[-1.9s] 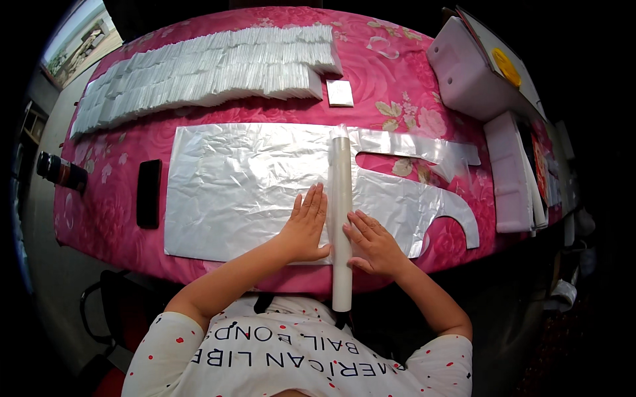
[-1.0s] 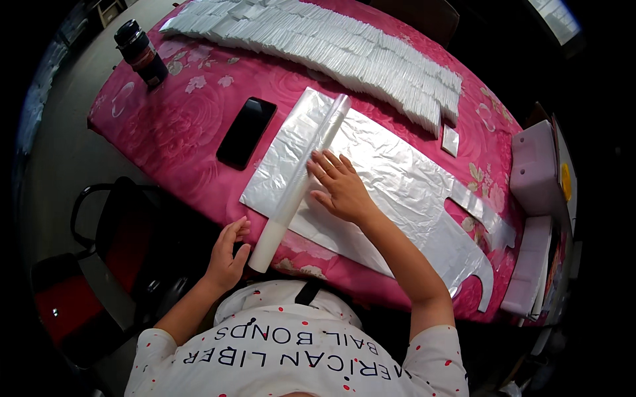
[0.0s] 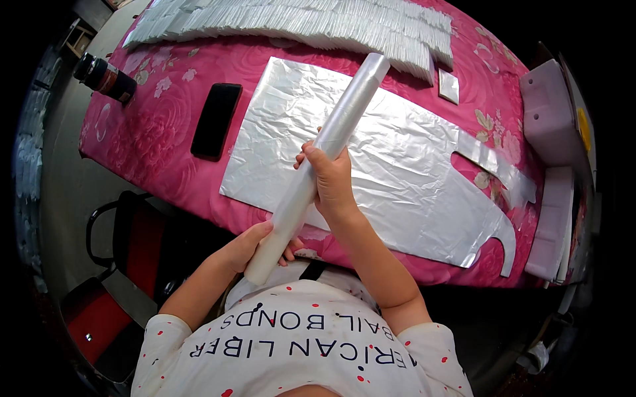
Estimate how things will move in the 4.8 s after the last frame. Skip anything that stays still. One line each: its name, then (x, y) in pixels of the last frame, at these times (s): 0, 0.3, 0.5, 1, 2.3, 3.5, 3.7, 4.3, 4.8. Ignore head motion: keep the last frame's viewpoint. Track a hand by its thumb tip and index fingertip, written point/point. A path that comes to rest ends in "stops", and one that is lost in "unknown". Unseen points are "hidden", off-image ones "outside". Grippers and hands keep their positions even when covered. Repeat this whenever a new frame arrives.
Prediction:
cream plastic pipe roller: (314, 171) (319, 207) (313, 224) (313, 225) (362, 204) (388, 217) (377, 196) (394, 129) (394, 129)
thin white plastic bag: (328, 144) (335, 193) (333, 208) (337, 205) (372, 176) (365, 183) (365, 179) (361, 197) (360, 204)
left hand: (278, 229)/(293, 231) (287, 242)/(289, 240) (281, 255)/(288, 260) (277, 252)/(298, 260) (341, 247)/(362, 227) (332, 263)/(359, 237) (337, 256)/(359, 242) (322, 259)/(346, 248) (338, 234)/(355, 203)
right hand: (304, 147)/(317, 133) (353, 158)/(360, 151) (421, 148)/(420, 144) (392, 157)/(386, 159) (414, 134)/(412, 136) (399, 230)/(400, 207) (383, 209)/(381, 185) (373, 220)/(358, 197) (368, 225)/(366, 211)

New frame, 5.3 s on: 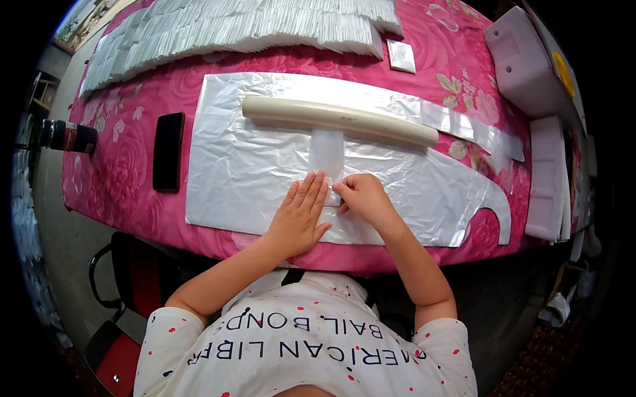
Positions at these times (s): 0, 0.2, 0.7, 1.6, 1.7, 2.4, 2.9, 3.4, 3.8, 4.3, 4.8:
cream plastic pipe roller: (341, 118) (341, 118) (341, 118) (341, 118) (341, 118) (341, 118) (341, 118) (341, 118) (341, 118) (340, 119) (356, 177)
thin white plastic bag: (327, 174) (326, 174) (328, 171) (325, 176) (325, 176) (330, 180) (293, 202) (270, 258) (415, 59) (410, 56) (410, 56)
left hand: (327, 224)/(325, 183) (328, 221)/(322, 180) (311, 198)/(322, 173) (316, 192)/(292, 149) (316, 195)/(294, 151) (343, 212)/(327, 158) (253, 266)/(261, 265) (263, 266)/(261, 258) (275, 251)/(277, 236) (281, 247)/(285, 231) (363, 227)/(374, 184)
right hand: (334, 187)/(338, 197) (334, 197)/(341, 185) (344, 188)/(329, 169) (335, 179)/(341, 192) (335, 179)/(340, 191) (350, 200)/(359, 198) (262, 211)/(266, 176) (282, 250)/(285, 244) (419, 60)/(418, 63) (394, 115)/(401, 100) (410, 210)/(416, 186)

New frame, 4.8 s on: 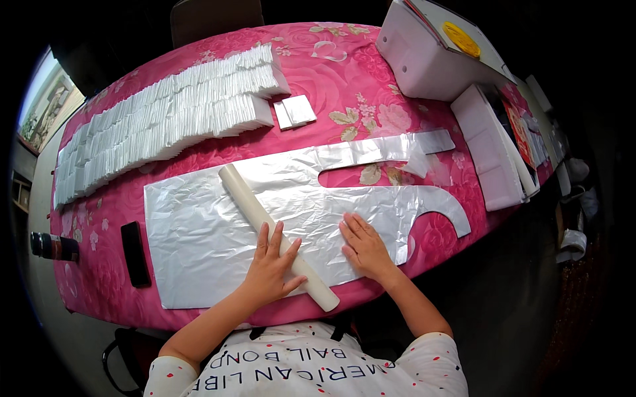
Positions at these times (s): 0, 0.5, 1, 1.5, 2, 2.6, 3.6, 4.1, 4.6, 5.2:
cream plastic pipe roller: (277, 239) (317, 242) (319, 241) (317, 242) (317, 240) (318, 237) (328, 242) (318, 247) stops
thin white plastic bag: (293, 220) (293, 220) (291, 226) (287, 225) (290, 227) (281, 230) (272, 229) (277, 223) (279, 222) (266, 210)
left hand: (304, 278)/(298, 240) (334, 285)/(331, 244) stops
right hand: (346, 248)/(344, 224) (451, 211)/(454, 204) (452, 209)/(463, 198) (426, 205)/(431, 192) (444, 208)/(449, 210) (303, 302)/(300, 282) (329, 311)/(347, 305) (305, 182)/(307, 192) (433, 132)/(425, 125) (183, 207)/(176, 196)

